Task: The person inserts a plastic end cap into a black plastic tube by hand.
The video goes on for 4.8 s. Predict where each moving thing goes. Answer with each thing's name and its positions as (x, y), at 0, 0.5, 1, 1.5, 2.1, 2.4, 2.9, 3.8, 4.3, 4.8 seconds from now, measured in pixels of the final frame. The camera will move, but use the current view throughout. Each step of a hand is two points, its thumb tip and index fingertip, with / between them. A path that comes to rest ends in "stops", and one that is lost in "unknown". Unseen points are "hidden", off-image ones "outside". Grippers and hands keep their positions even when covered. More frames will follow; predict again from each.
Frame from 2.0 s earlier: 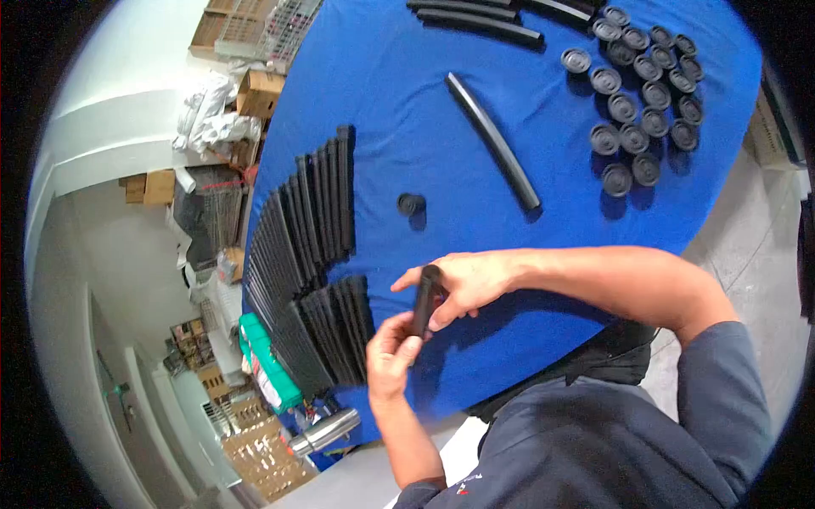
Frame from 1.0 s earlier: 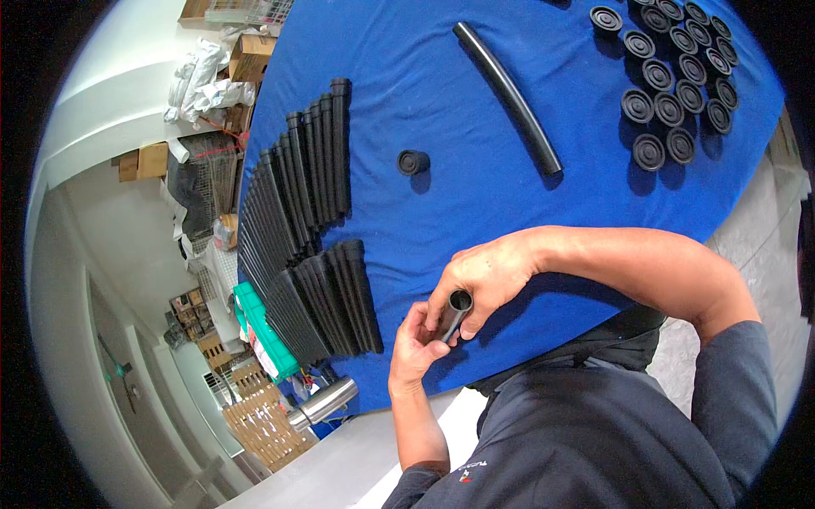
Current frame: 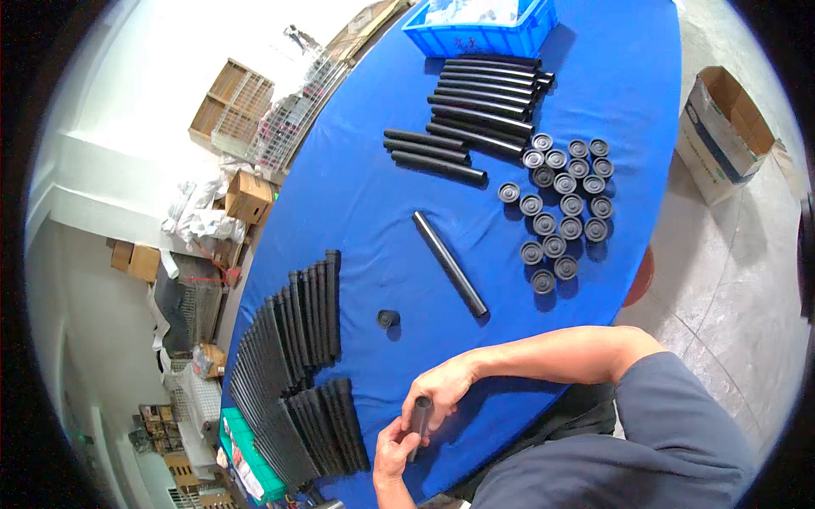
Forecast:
black plastic tube: (418, 426) (418, 422) (414, 427) (381, 428) (390, 410) (407, 416) (418, 413) (409, 413) (365, 431) (383, 416)
left hand: (418, 435)/(420, 421) (424, 437)/(414, 423) (406, 430)/(417, 424) (377, 435)/(373, 414) (405, 428)/(402, 429) (412, 419)/(395, 410) (424, 429)/(415, 416) (415, 429)/(406, 418) (359, 433)/(347, 420) (390, 441)/(405, 445)
right hand: (436, 431)/(410, 431) (435, 431)/(411, 431) (434, 432)/(406, 433) (415, 430)/(391, 407) (422, 406)/(404, 398) (429, 417)/(410, 409) (436, 427)/(407, 428) (425, 428)/(401, 425) (413, 423)/(387, 396) (414, 413)/(398, 405)

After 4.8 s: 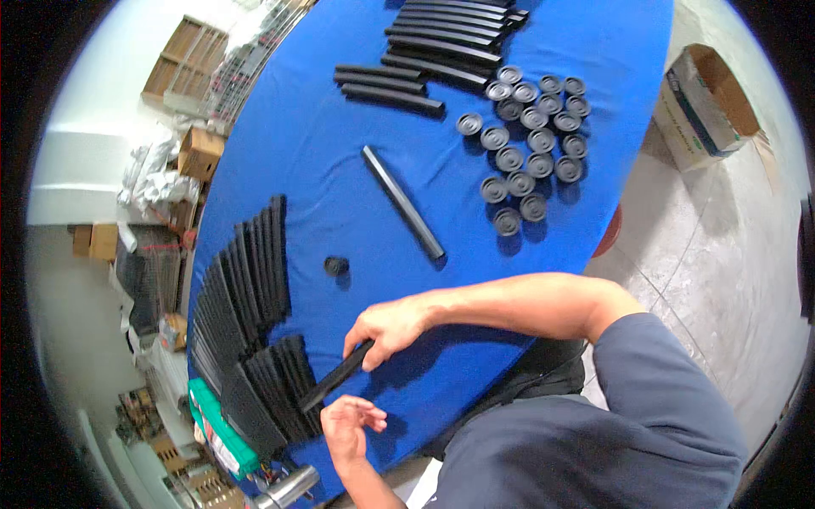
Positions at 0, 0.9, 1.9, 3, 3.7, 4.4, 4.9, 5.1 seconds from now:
black plastic tube: (339, 374) (369, 377) (370, 373) (362, 371) (346, 380) (346, 376) (331, 381) (330, 382)
black plastic end cap: (336, 265) (336, 265) (336, 265) (336, 265) (336, 265) (344, 253) (364, 321) (366, 327)
left hand: (348, 402)/(365, 404) (382, 391)/(362, 377) (386, 395)/(366, 374) (368, 378)/(385, 338) (373, 361)/(356, 346) (371, 355)/(358, 345) (332, 386)/(325, 367) (327, 390)/(319, 369)
right hand: (371, 369)/(354, 360) (390, 381)/(352, 386) (386, 382)/(360, 381) (377, 365)/(361, 352) (376, 286)/(361, 274) (357, 258)/(331, 238) (374, 328)/(357, 312) (374, 335)/(357, 325)

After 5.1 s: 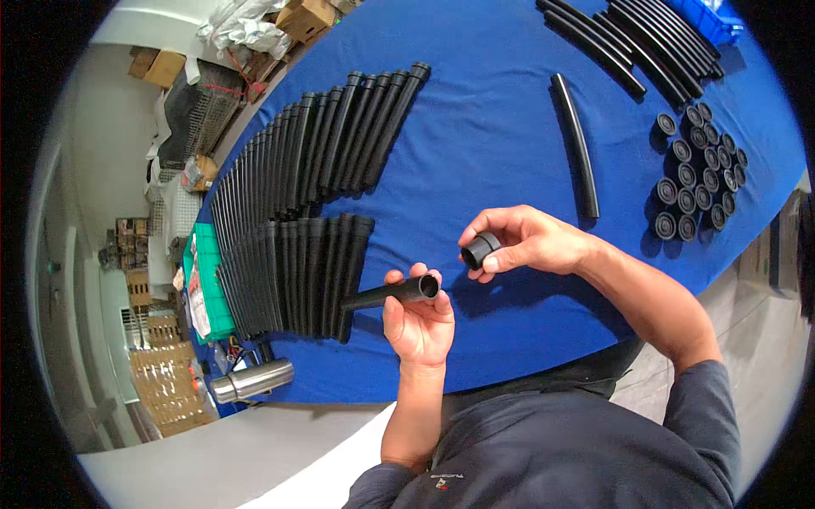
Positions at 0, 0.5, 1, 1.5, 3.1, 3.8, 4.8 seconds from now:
black plastic tube: (392, 293) (412, 238) (409, 243) (407, 243) (409, 254) (411, 253) (424, 253)
black plastic end cap: (480, 251) (489, 207) (494, 217) (490, 217) hidden hidden (504, 243)
left hand: (383, 300)/(386, 272) (433, 230)/(431, 211) (444, 233)/(438, 216) (436, 233)/(431, 212) (388, 263)/(392, 242) (393, 262)/(397, 240) (426, 256)/(424, 237)
right hand: (485, 263)/(462, 243) (487, 223)/(480, 202) (492, 235)/(485, 206) (487, 233)/(482, 204) (464, 264)/(462, 245) (468, 263)/(467, 243) (488, 264)/(479, 238)

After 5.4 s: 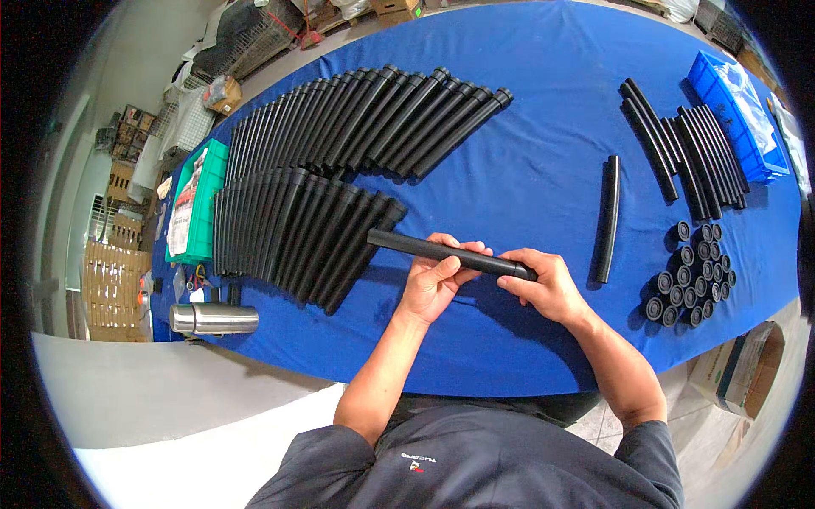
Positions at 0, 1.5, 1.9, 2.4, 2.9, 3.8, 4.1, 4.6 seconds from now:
left hand: (454, 259)/(456, 241) (424, 255)/(433, 236) (420, 251)/(428, 235) stops
right hand: (501, 280)/(500, 262) (488, 278)/(491, 256) stops

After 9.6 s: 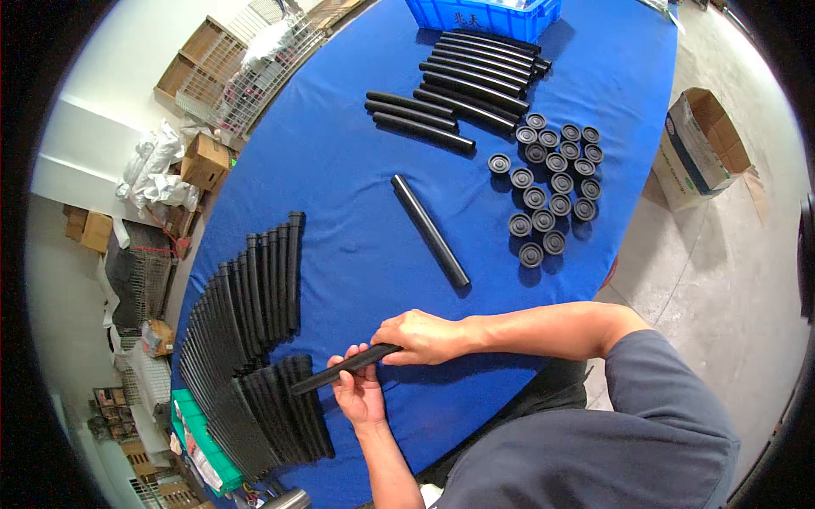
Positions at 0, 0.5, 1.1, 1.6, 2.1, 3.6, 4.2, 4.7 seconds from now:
black plastic tube: (346, 366) (345, 367) (345, 365) (353, 369) (352, 363) (266, 290) (266, 284) hidden
black plastic end cap: hidden hidden hidden (408, 341) (404, 337) (266, 243) (261, 238) hidden
left hand: (342, 377)/(336, 357) (342, 375)/(337, 360) (340, 376)/(336, 358) (350, 373)/(345, 355) (357, 367)/(351, 351) (271, 297)/(255, 283) (271, 274)/(255, 270) (312, 248)/(296, 233)
right hand: (387, 364)/(384, 348) (388, 364)/(385, 354) (385, 362)/(376, 345) (400, 361)/(388, 345) (395, 353)/(379, 334) (388, 353)/(370, 307) (390, 353)/(373, 321) (383, 359)/(377, 341)

